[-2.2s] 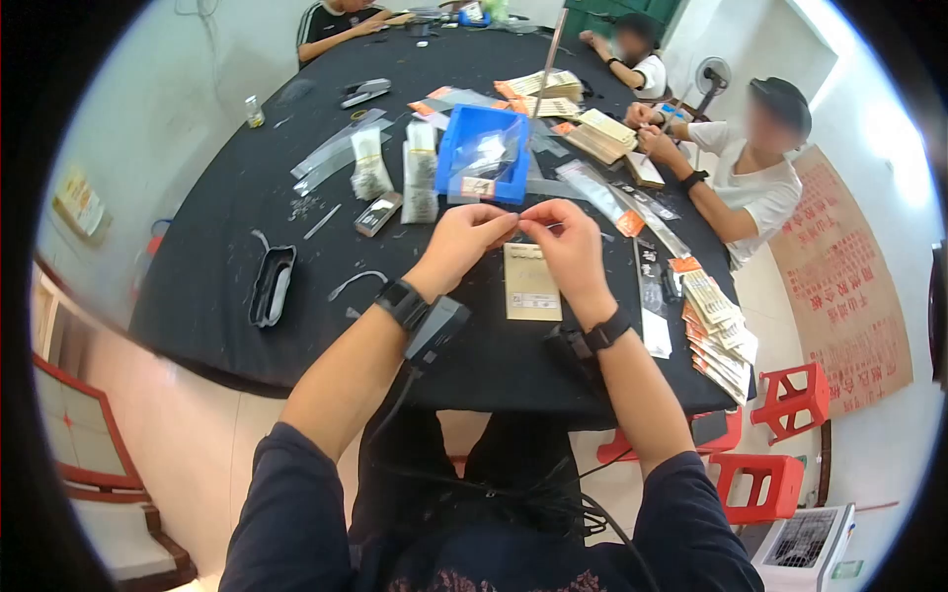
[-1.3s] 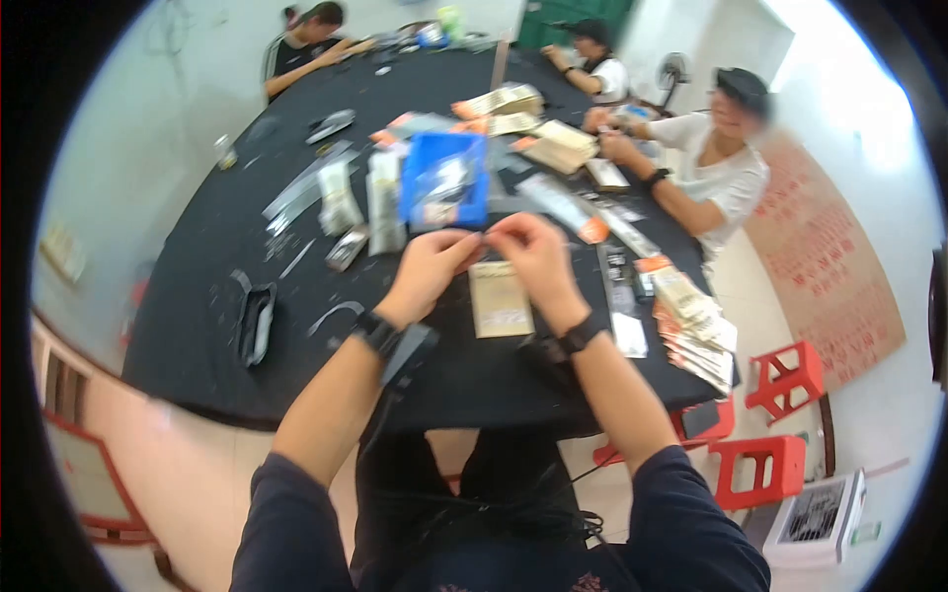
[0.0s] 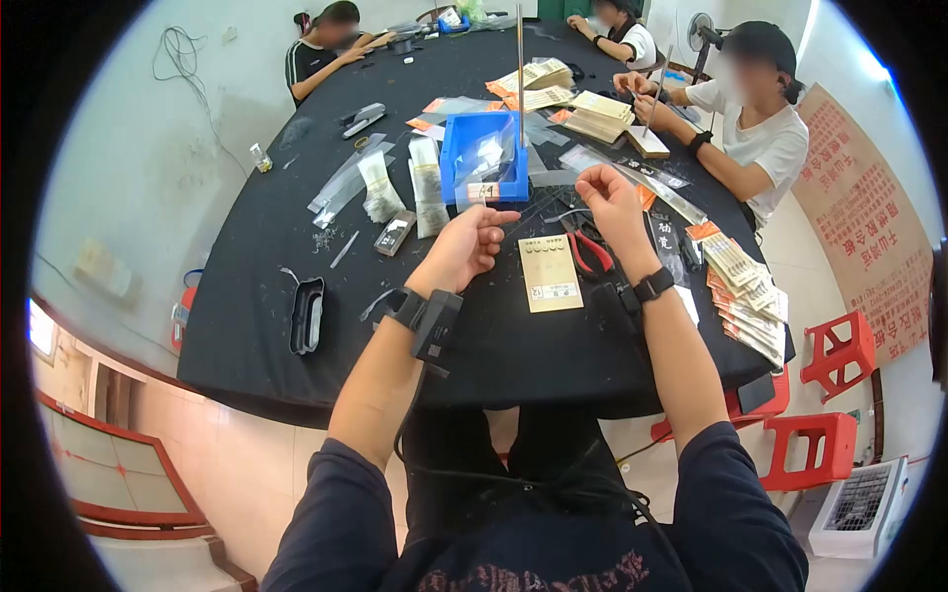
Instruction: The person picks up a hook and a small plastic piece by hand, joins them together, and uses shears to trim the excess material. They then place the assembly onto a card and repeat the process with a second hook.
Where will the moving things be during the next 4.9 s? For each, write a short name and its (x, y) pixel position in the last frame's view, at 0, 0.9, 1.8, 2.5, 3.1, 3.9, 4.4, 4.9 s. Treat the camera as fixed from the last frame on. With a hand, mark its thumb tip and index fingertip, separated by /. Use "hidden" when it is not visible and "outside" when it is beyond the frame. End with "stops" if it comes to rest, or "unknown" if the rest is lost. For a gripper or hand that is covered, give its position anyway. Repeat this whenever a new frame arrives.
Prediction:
left hand: (491, 208)/(514, 219) (489, 191)/(487, 171) (529, 211)/(535, 193) (528, 226)/(524, 221) (532, 212)/(535, 213) stops
right hand: (578, 184)/(579, 186) (587, 186)/(590, 186) (548, 209)/(547, 218) (544, 214)/(541, 219) (546, 209)/(541, 205) stops

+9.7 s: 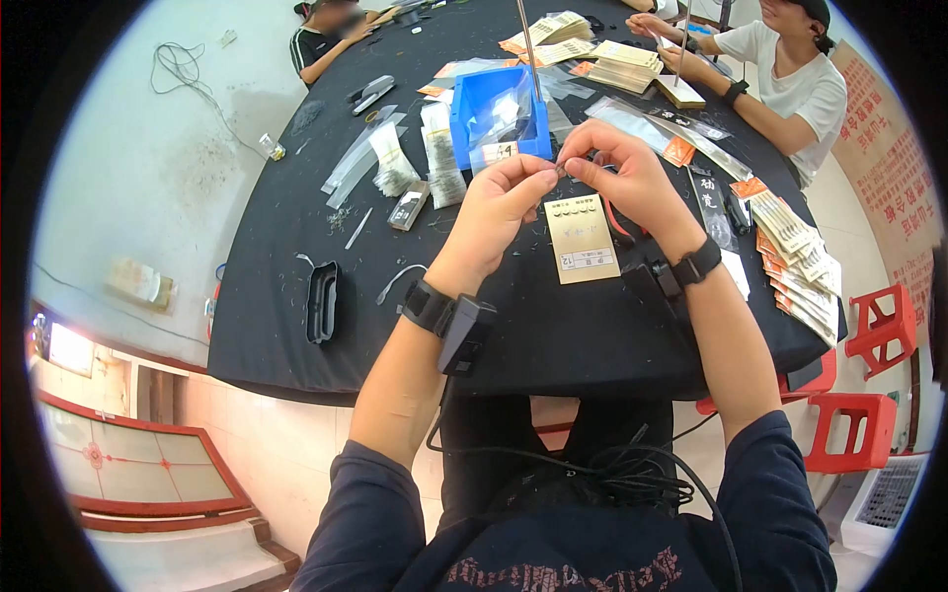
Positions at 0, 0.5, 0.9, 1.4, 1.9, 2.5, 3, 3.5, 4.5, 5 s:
small fishing hook with thin line: (560, 170) (563, 171) (564, 174) (564, 174) (564, 177) (565, 180) (568, 188) stops
left hand: (552, 174)/(557, 175) (549, 175)/(555, 180) (551, 176)/(555, 183) (550, 177)/(555, 185) (551, 178)/(556, 189) stops
right hand: (567, 166)/(567, 163) (566, 167)/(569, 162) (572, 169)/(572, 161) (574, 168)/(570, 166) (575, 171)/(574, 171) (574, 179)/(573, 173) (573, 183)/(579, 178) stops

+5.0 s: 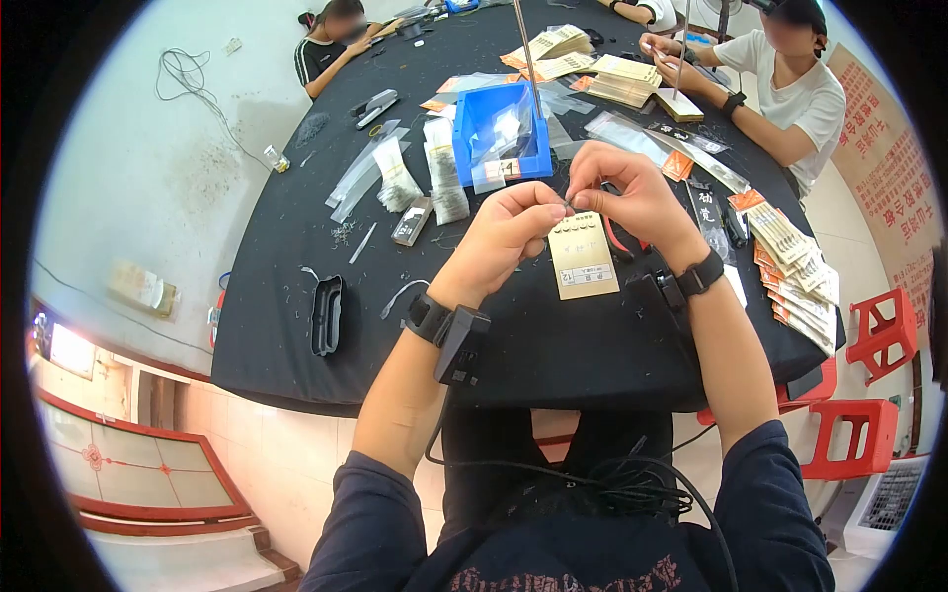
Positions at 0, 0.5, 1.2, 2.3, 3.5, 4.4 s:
red-handled pliers: (621, 237) (621, 237) (616, 228) (593, 159) (568, 189) (568, 193)
small fishing hook with thin line: (569, 209) (562, 207) (542, 193) (535, 189) stops
left hand: (563, 207)/(558, 214) (558, 205)/(554, 211) (538, 197)/(536, 202) (528, 191)/(529, 196) (520, 193)/(519, 196) (524, 198)/(521, 200)
right hand: (572, 202)/(578, 199) (578, 189)/(568, 184) (609, 237)/(638, 224) (612, 148)/(594, 163) (584, 219)/(598, 226) (584, 223)/(597, 227)

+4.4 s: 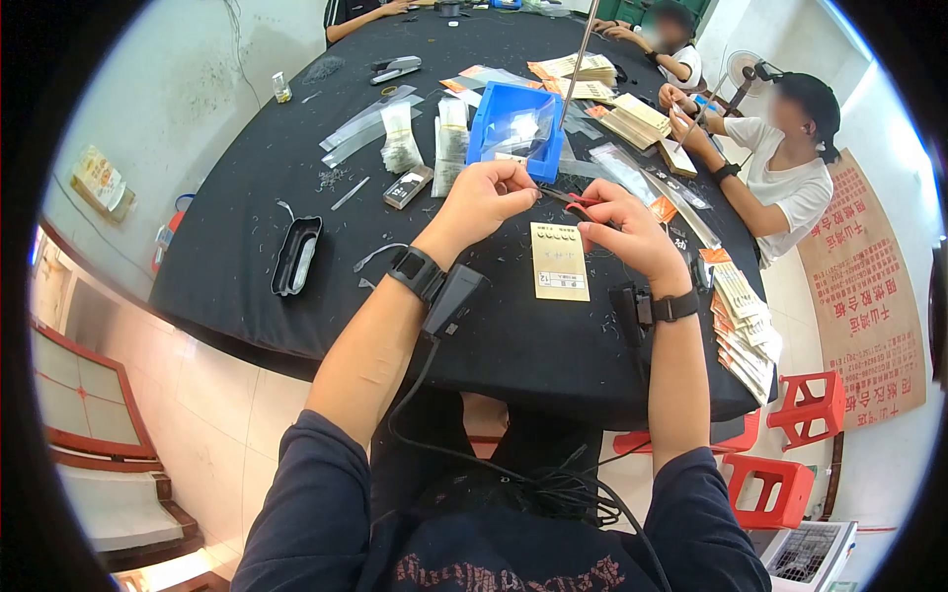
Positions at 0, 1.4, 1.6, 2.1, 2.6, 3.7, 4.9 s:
red-handled pliers: (579, 203) (575, 214) (575, 216) (574, 217) (581, 207) (595, 176) (598, 177)
small fishing hook with thin line: (539, 192) (533, 186) (533, 187) (533, 189) (534, 186) (566, 211) (570, 213)
left hand: (533, 195)/(528, 197) (529, 190)/(529, 190) (529, 190)/(527, 192) (527, 191)/(525, 193) (530, 188)/(527, 191) (559, 208)/(556, 215) (563, 211)/(556, 218)
right hand: (584, 233)/(591, 240) (588, 202)/(605, 235) (587, 200)/(604, 234) (587, 202)/(609, 232) (593, 200)/(598, 232) (574, 211)/(571, 202) (575, 213)/(578, 206)

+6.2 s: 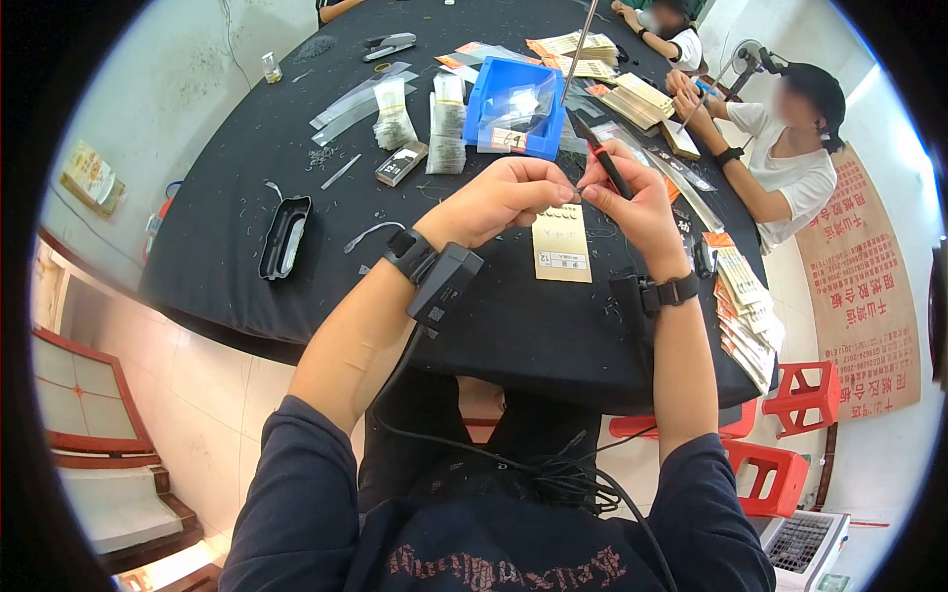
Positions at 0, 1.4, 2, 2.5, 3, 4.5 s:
red-handled pliers: (603, 155) (601, 153) (606, 154) (615, 147) (599, 175) (602, 149)
small fishing hook with thin line: (578, 194) (571, 180) (575, 189) (556, 167) (549, 160) (555, 179)
left hand: (567, 193)/(564, 197) (561, 182)/(559, 184) (568, 189)/(563, 195) (550, 166)/(550, 167) (542, 162)/(539, 165) (548, 184)/(544, 184)
right hand: (581, 195)/(584, 186) (578, 184)/(577, 166) (581, 188)/(584, 178) (604, 167)/(604, 181) (592, 191)/(605, 205) (587, 171)/(581, 173)

